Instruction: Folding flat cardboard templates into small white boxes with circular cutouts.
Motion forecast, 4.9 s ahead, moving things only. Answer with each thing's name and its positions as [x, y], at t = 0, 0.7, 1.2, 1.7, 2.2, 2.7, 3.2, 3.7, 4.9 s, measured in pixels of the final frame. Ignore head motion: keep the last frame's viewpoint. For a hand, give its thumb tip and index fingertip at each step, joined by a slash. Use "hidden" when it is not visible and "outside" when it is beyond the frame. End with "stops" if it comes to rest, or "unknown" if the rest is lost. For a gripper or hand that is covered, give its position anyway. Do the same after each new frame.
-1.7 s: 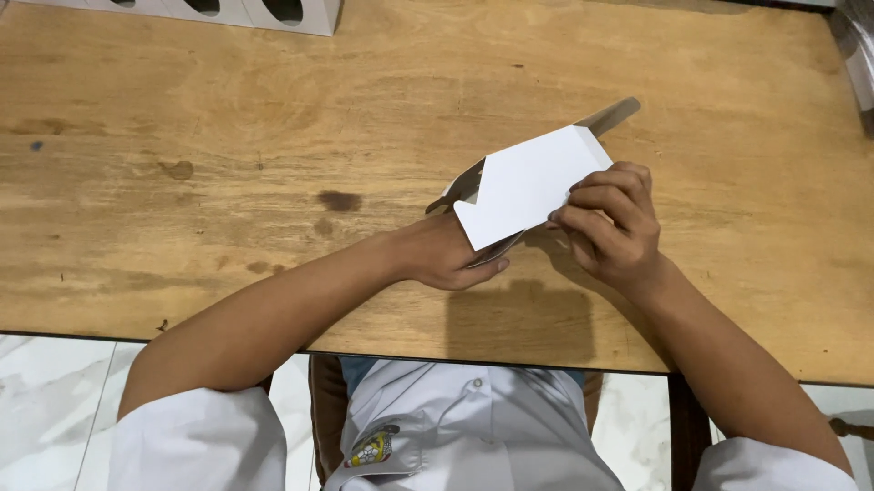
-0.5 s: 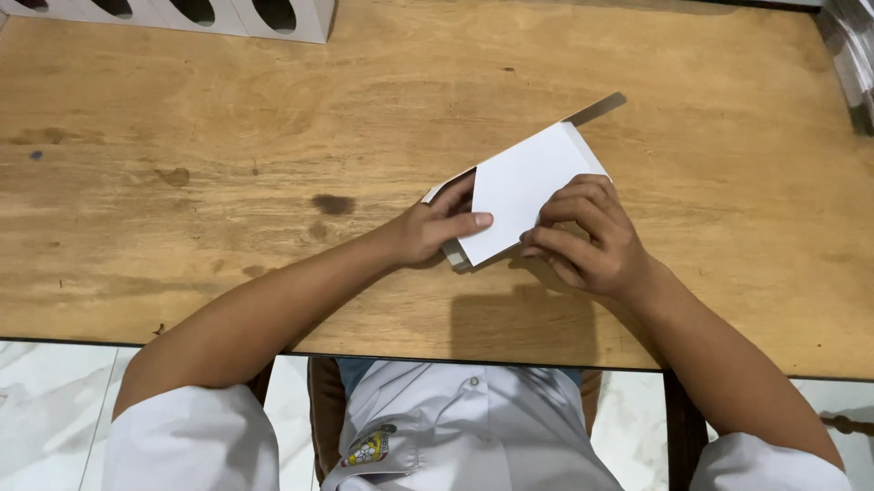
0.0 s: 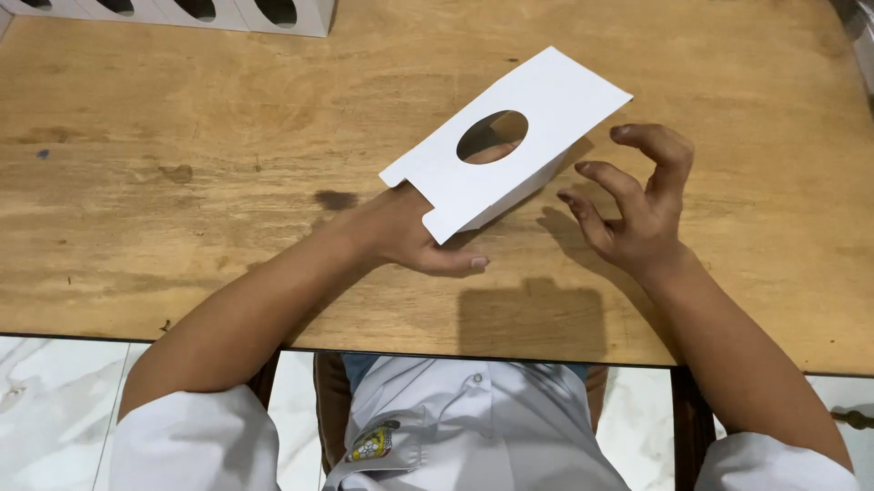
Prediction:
white cardboard box with round cutout: [505, 147] [497, 161] [495, 161] [501, 160] [500, 159] [501, 163] [510, 170] [521, 176] [500, 177]
left hand: [495, 252]/[501, 202] [496, 282]/[493, 231] [492, 277]/[462, 264] [493, 261]/[460, 255] [495, 251]/[480, 241] [500, 243]/[501, 234] [489, 277]/[516, 217] [487, 203]/[491, 219] [494, 240]/[488, 243]
right hand: [571, 187]/[583, 162] [556, 178]/[550, 177] [555, 172]/[553, 177] [550, 177]/[548, 186] [527, 194]/[524, 199] [503, 219]/[497, 218] [528, 228]/[516, 232] [548, 229]/[544, 218] [546, 195]/[548, 200]

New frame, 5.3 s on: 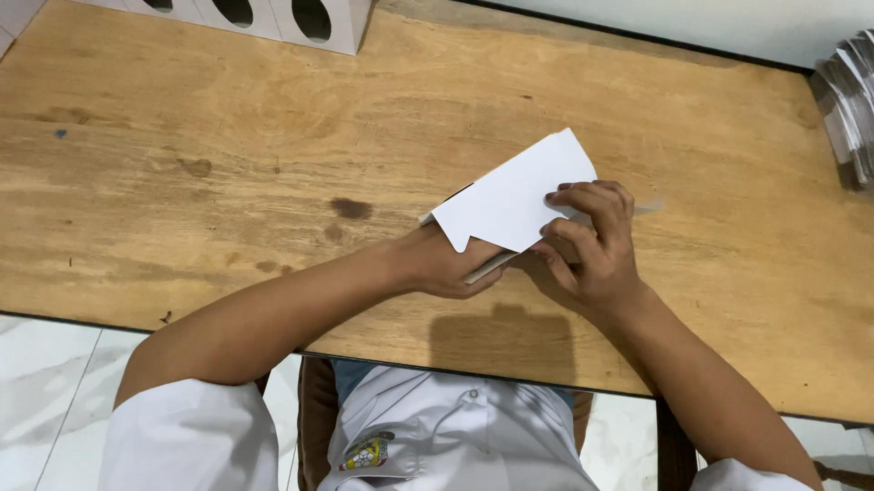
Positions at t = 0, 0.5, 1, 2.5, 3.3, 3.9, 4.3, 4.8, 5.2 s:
white cardboard box with round cutout: [516, 198] [484, 200] [509, 161] [533, 163] [520, 158] [498, 158] [503, 164] stops
left hand: [513, 262]/[508, 256] [519, 261]/[520, 267] [518, 238]/[515, 241] [491, 187]/[508, 178] [524, 234]/[528, 240] [524, 214]/[523, 198] [522, 228]/[520, 191] [527, 228]/[528, 208] [526, 227]/[531, 212]
right hand: [531, 241]/[542, 224] [491, 293]/[530, 221] [594, 203]/[575, 200] [535, 212]/[542, 202] [560, 204]/[576, 180] [538, 203]/[552, 206] [552, 200]/[562, 206] [542, 211]/[548, 209] [535, 215]/[542, 219]

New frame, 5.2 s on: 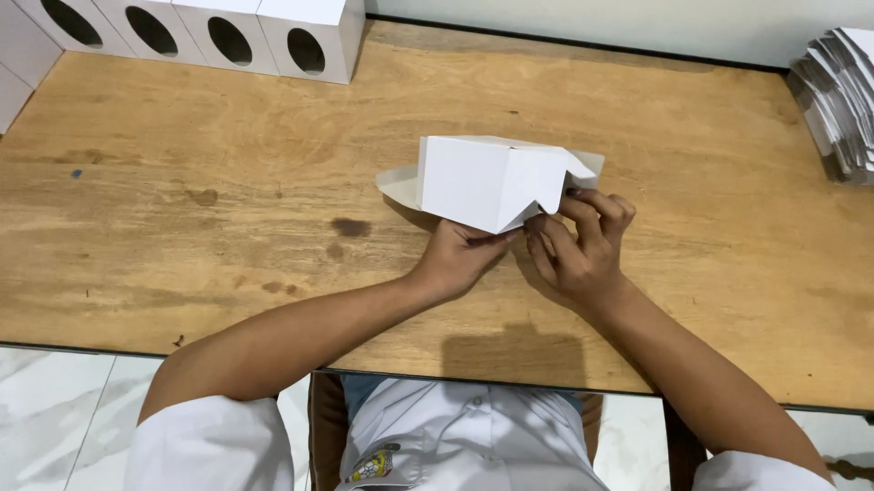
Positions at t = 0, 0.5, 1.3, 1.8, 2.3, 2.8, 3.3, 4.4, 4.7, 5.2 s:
white cardboard box with round cutout: [492, 181] [497, 188] [501, 188] [506, 166] [503, 161] [502, 161] [502, 167] [517, 165] [535, 164] [514, 178]
left hand: [518, 236]/[522, 221] [517, 246]/[535, 252] [510, 261]/[519, 267] [522, 251]/[524, 222] [501, 223]/[483, 230] [514, 244]/[487, 202] [496, 209]/[479, 227] [508, 225]/[515, 220] [508, 229]/[504, 220] [493, 223]/[463, 182]
right hand: [526, 224]/[533, 227] [526, 231]/[531, 227] [522, 249]/[523, 241] [538, 240]/[540, 216] [556, 233]/[560, 183] [565, 234]/[565, 182] [506, 245]/[504, 214] [545, 229]/[564, 182] [562, 220]/[585, 177] [534, 231]/[550, 203]

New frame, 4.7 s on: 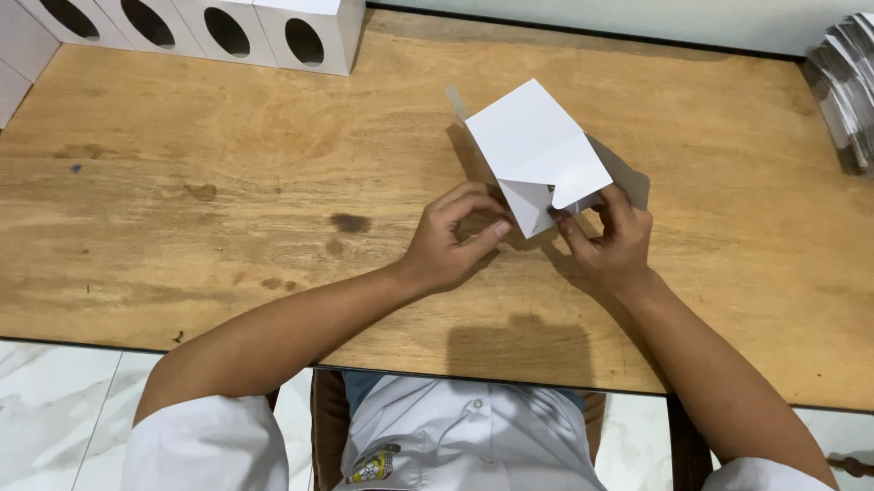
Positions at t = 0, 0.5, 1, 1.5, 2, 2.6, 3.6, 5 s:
white cardboard box with round cutout: [538, 157] [516, 172] [521, 173] [522, 173] [510, 180] [513, 163] [512, 165] [519, 156]
left hand: [509, 224]/[506, 215] [494, 219]/[463, 176] [493, 252]/[468, 182] [501, 233]/[466, 185] [490, 204]/[455, 190] [492, 204]/[459, 145] [500, 229]/[485, 178] [504, 230]/[476, 170]
right hand: [566, 214]/[589, 170] [537, 227]/[552, 198] [537, 226]/[550, 205] [533, 228]/[536, 213] [519, 237]/[513, 230] [542, 229]/[599, 198] [550, 217]/[571, 206] [552, 213]/[567, 179]

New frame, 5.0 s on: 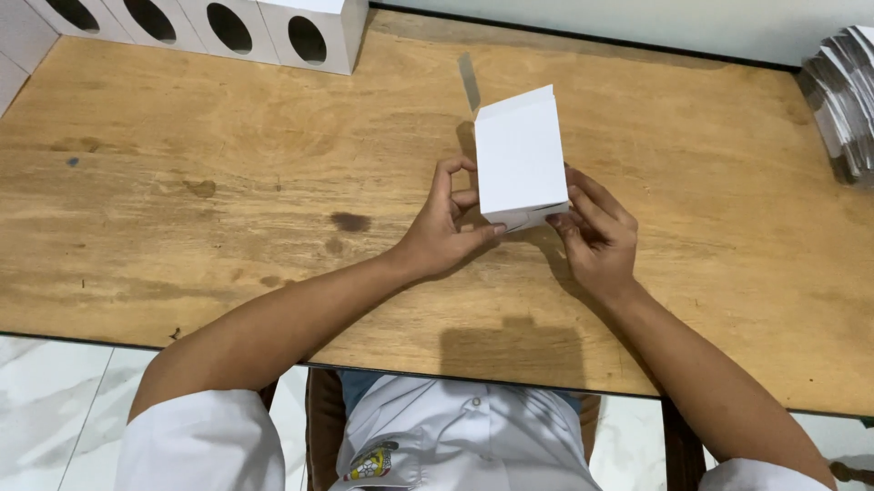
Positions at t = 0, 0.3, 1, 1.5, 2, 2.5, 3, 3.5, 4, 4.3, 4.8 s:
white cardboard box with round cutout: [520, 158] [512, 162] [498, 162] [502, 168] [504, 169] [506, 169] [507, 170] [506, 168] stops
left hand: [504, 232]/[477, 171] [506, 240]/[469, 171] [500, 222]/[461, 151] [505, 228]/[468, 158] [500, 228]/[473, 160] [503, 231]/[480, 166] [500, 231]/[484, 170] [499, 231]/[483, 168] [500, 229]/[487, 165] stops
right hand: [552, 216]/[568, 182] [547, 214]/[557, 198] [532, 222]/[528, 213] [528, 229]/[536, 233] [525, 229]/[531, 231] [531, 229]/[536, 232] [536, 228]/[542, 233] [538, 225]/[542, 232] [540, 223]/[549, 230] [542, 227]/[552, 232] [551, 218]/[554, 228]

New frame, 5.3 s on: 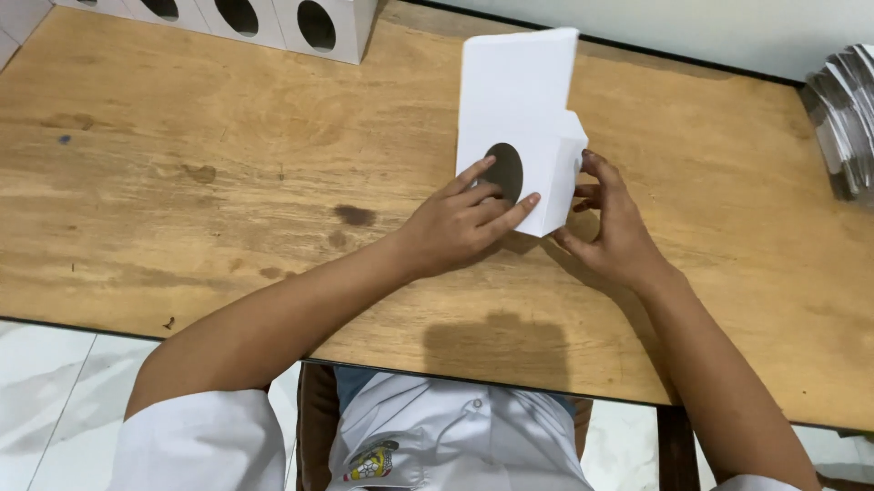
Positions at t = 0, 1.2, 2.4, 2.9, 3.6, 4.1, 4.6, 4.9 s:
white cardboard box with round cutout: [522, 157] [514, 155] [506, 158] [504, 157] [504, 158] [514, 174] [515, 186] [511, 214]
left hand: [505, 222]/[536, 200] [515, 214]/[486, 164] [521, 221]/[495, 175] [515, 218]/[492, 175] [512, 218]/[491, 174] [518, 223]/[493, 177] [496, 197]/[479, 171] [476, 173]/[498, 175]
right hand: [553, 226]/[586, 155] [536, 194]/[534, 182] [553, 183]/[547, 196] [543, 186]/[533, 198] [540, 194]/[534, 203] [523, 206]/[523, 208] [578, 180]/[578, 173] [601, 198]/[579, 177]

